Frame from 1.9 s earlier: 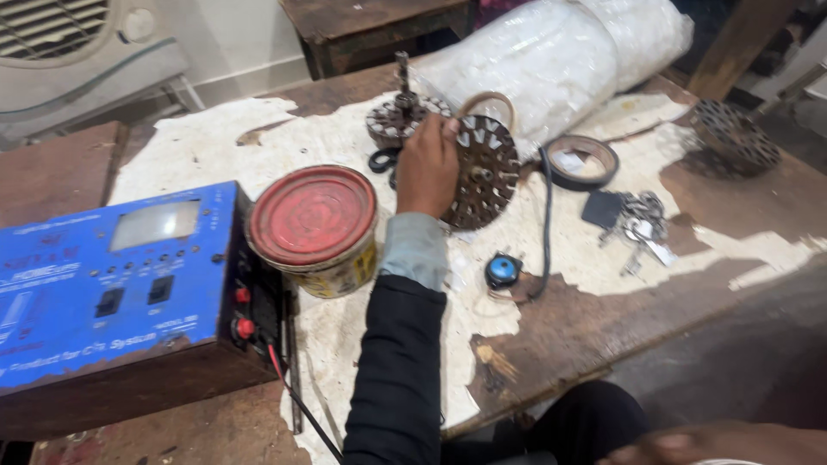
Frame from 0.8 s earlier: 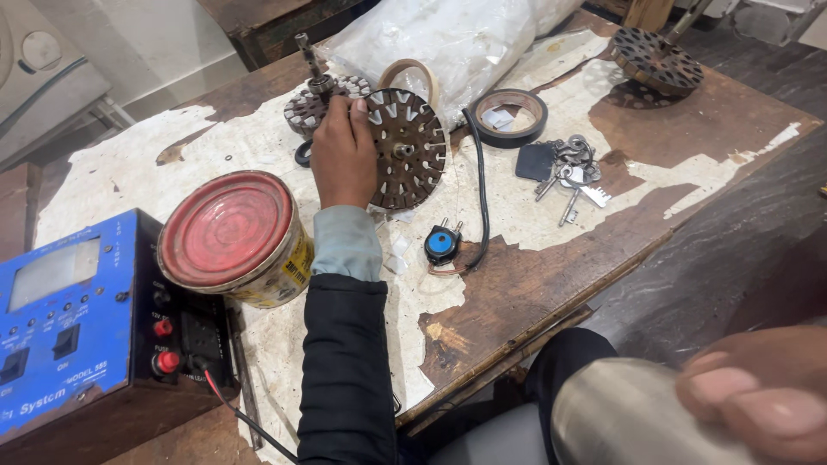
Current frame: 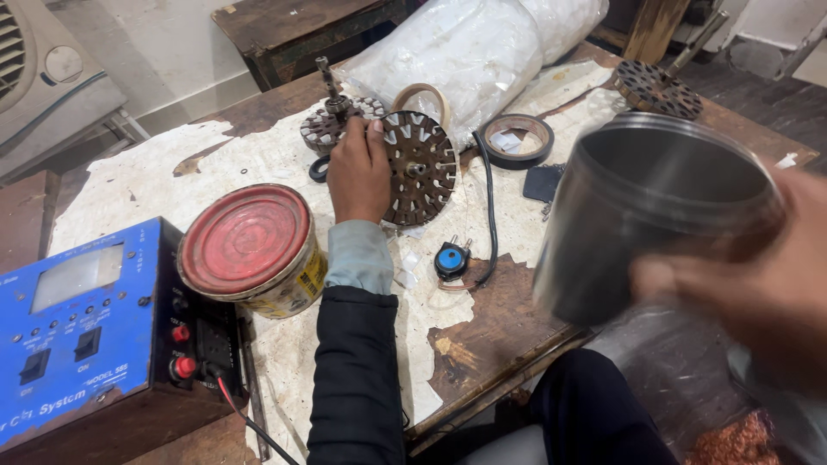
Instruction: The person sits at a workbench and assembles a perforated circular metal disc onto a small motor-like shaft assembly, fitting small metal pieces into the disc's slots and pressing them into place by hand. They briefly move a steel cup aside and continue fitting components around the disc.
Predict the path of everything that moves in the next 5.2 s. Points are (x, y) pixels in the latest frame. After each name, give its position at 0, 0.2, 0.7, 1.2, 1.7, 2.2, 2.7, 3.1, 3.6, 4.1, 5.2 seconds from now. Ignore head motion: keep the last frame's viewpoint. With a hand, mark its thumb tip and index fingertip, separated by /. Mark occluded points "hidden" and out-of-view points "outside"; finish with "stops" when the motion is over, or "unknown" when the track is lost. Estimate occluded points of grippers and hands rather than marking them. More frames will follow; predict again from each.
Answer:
slotted metal stator disc with shaft: (412, 168) (415, 166) (417, 164) (419, 163) (411, 167) (408, 170) (409, 171) (412, 172) (412, 171) (416, 171) (400, 143)
steel cup: (646, 220) (641, 111) (633, 97) (596, 96) stops
left hand: (375, 121)/(372, 136) (378, 118)/(375, 131) (379, 118)/(375, 127) (374, 118)/(375, 126) (372, 118)/(384, 126) (359, 130)/(370, 130) (364, 132)/(378, 131) (366, 127)/(374, 126) (371, 124)/(384, 126) (376, 127)/(385, 126) (381, 132)/(376, 118)
right hand: (627, 265)/(647, 189) (614, 131)/(663, 82) (608, 94)/(679, 56) (487, 82)/outside (380, 121)/(368, 117) (377, 129)/(370, 121) (374, 131)/(369, 124) (386, 125)/(369, 122) (393, 110)/(388, 113) (400, 109)/(396, 113) (412, 99)/(432, 86)

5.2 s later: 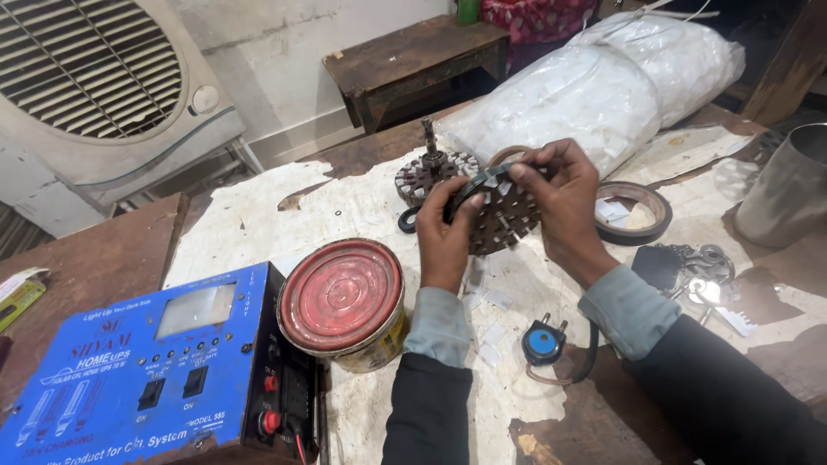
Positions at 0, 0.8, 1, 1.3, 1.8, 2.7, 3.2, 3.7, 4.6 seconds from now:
slotted metal stator disc with shaft: (496, 211) (483, 214) (484, 215) (482, 214) (477, 212) stops
left hand: (478, 198)/(474, 183) (460, 180)/(474, 179) (461, 182)/(474, 181) (461, 182)/(474, 183) (458, 180)/(468, 177) (461, 181)/(460, 189) (462, 184)/(465, 189) (468, 184)/(467, 196) (467, 185)/(463, 198)
right hand: (515, 168)/(538, 156) (497, 193)/(487, 179) (495, 193)/(488, 180) (493, 194)/(487, 182) (490, 194)/(485, 154) (487, 185)/(469, 162) (489, 182)/(476, 166) stops

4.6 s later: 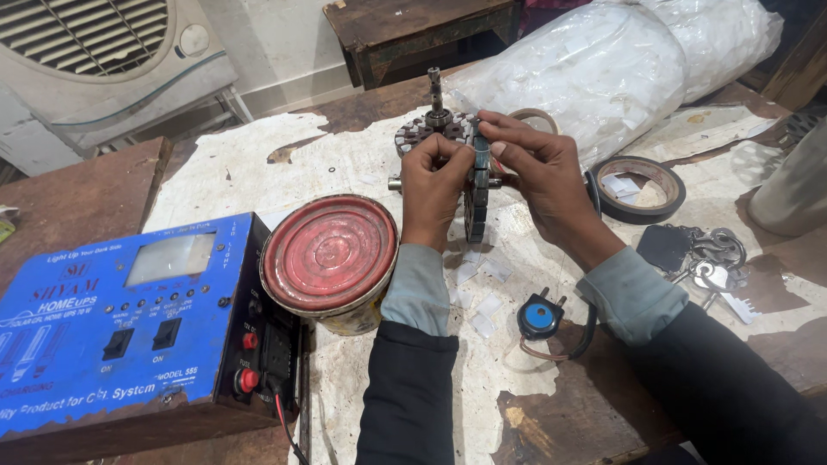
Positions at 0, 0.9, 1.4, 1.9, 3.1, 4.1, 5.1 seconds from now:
slotted metal stator disc with shaft: (477, 182) (476, 183) (472, 177) (485, 174) (497, 205) (499, 215) (500, 217)
left hand: (471, 148)/(466, 162) (467, 149)/(453, 174) (461, 141)/(459, 145) (484, 160)/(475, 138) (462, 149)/(482, 141) (474, 163)/(481, 153) (470, 163)/(473, 158)
right hand: (497, 147)/(483, 129) (494, 151)/(478, 133) (484, 159)/(470, 121) (486, 161)/(498, 124) (498, 160)/(494, 141) (496, 165)/(502, 153) (490, 169)/(500, 160)

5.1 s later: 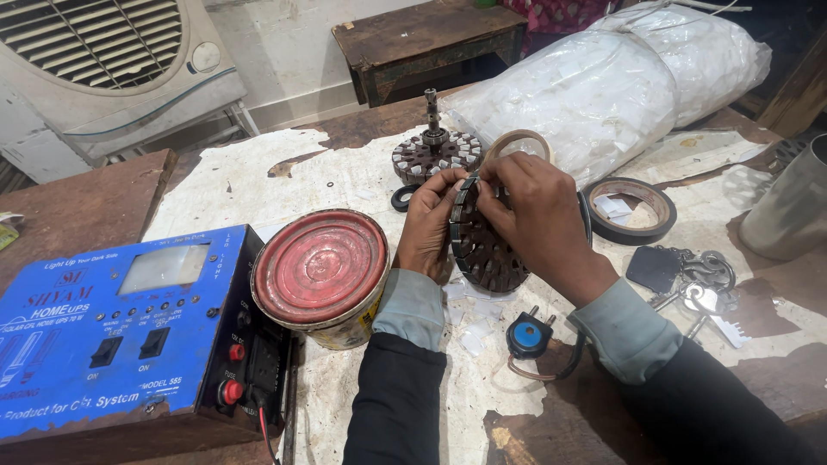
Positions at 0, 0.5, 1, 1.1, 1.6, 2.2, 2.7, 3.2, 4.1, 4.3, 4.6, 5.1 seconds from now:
slotted metal stator disc with shaft: (491, 235) (495, 235) (498, 236) (499, 236) (511, 232) (511, 232) (512, 230) (513, 230) stops
left hand: (463, 181)/(467, 177) (466, 183)/(470, 179) (467, 183)/(465, 180) (467, 187)/(464, 181) (478, 187)/(475, 177) stops
right hand: (480, 187)/(491, 179) (483, 185)/(497, 178) (485, 185)/(495, 176) (486, 185)/(496, 176) (495, 178)/(498, 166) (492, 180)/(494, 169) (496, 179)/(497, 170) (497, 178)/(498, 168) (495, 182)/(498, 177) (494, 182)/(499, 178) (495, 180)/(504, 176) (496, 187)/(496, 177)

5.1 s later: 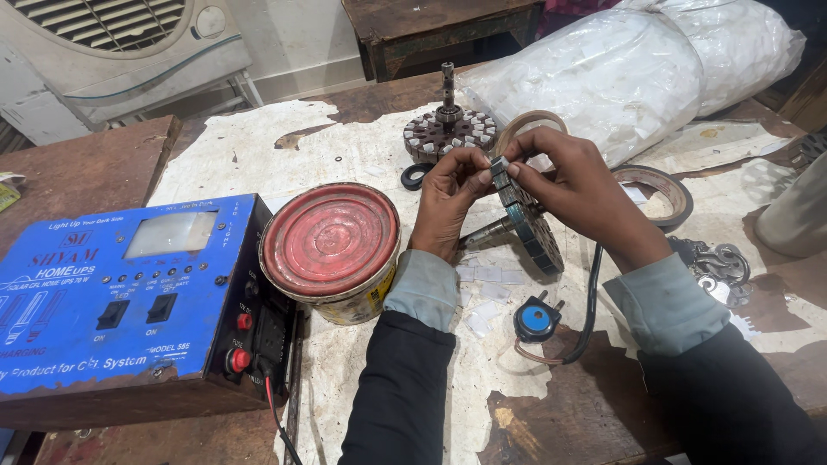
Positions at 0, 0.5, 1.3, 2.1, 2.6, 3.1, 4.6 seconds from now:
slotted metal stator disc with shaft: (529, 217) (527, 215) (522, 209) (510, 210) (509, 210) (509, 210) (518, 215)
left hand: (491, 172)/(485, 163) (491, 168)/(488, 163) (490, 154)/(499, 152) (482, 166)/(487, 149) (484, 146)/(491, 149) (479, 148)/(497, 145) (490, 159)/(490, 150)
right hand: (510, 168)/(510, 158) (511, 163)/(514, 150) (517, 150)/(526, 142) (515, 154)/(506, 137) (512, 154)/(507, 133) (512, 154)/(509, 135) (510, 159)/(499, 144)

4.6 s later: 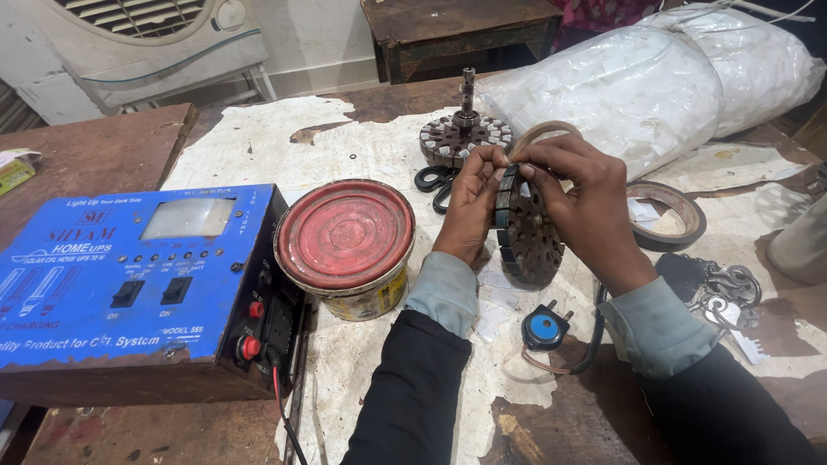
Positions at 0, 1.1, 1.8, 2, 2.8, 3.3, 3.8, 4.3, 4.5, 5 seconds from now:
right hand: (527, 168)/(517, 152) (528, 170)/(524, 156) stops

